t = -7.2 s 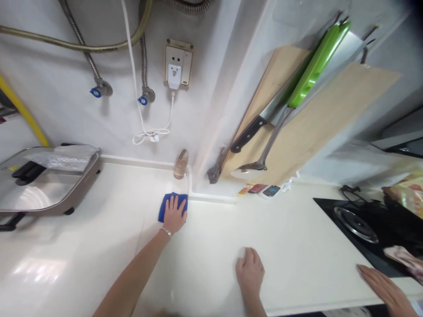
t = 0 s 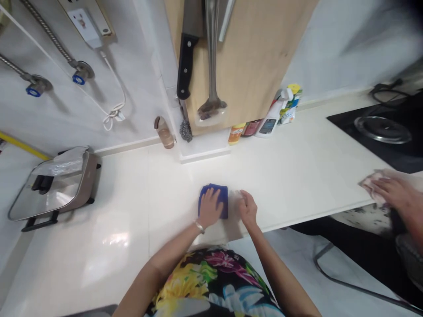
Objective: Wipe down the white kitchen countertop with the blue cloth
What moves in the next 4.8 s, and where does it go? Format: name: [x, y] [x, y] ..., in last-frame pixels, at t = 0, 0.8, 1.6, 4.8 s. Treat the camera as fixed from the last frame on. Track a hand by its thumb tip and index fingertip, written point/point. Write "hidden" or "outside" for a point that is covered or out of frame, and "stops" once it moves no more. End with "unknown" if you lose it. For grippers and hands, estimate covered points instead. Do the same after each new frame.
blue cloth: [213, 201] [236, 213] [276, 203] [247, 202]
left hand: [219, 201]/[217, 189] [168, 193]/[162, 185] [168, 192]/[162, 184] unknown
right hand: [240, 198]/[237, 191] [228, 222]/[224, 208] [264, 199]/[269, 189] [233, 203]/[239, 190]

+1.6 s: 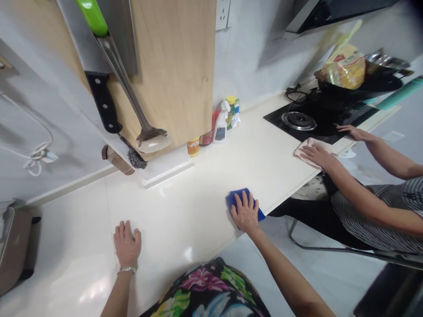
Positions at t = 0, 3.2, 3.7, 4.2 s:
blue cloth: [244, 207] [219, 214] [220, 215] [230, 217]
right hand: [233, 206]/[236, 195] [207, 220]/[209, 205] [207, 220]/[209, 205] [221, 219]/[220, 205]

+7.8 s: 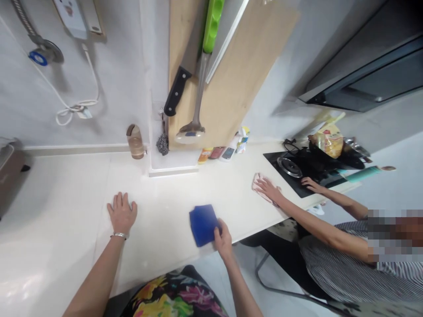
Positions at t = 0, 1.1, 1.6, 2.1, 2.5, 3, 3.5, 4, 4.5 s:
blue cloth: [204, 225] [204, 217] [200, 187] [178, 187] [158, 211] [158, 211] [139, 212] [131, 188] [136, 172]
left hand: [133, 203]/[127, 194] [132, 204]/[126, 195] [132, 204]/[127, 195] [135, 204]/[127, 196] [132, 205]/[129, 197] [169, 214]/[170, 203] [153, 218]/[151, 203] [140, 188]/[137, 178] [145, 171]/[145, 164]
right hand: [217, 228]/[219, 220] [205, 215]/[202, 205] [200, 185]/[202, 178] [175, 185]/[180, 178] [156, 213]/[158, 200] [188, 235]/[187, 223] stops

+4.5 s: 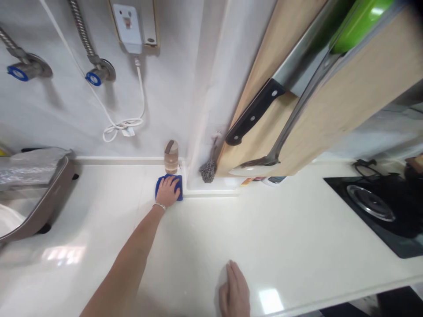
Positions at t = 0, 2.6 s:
blue cloth: [169, 188] [151, 182]
left hand: [178, 188]/[179, 179] [162, 182]/[161, 172]

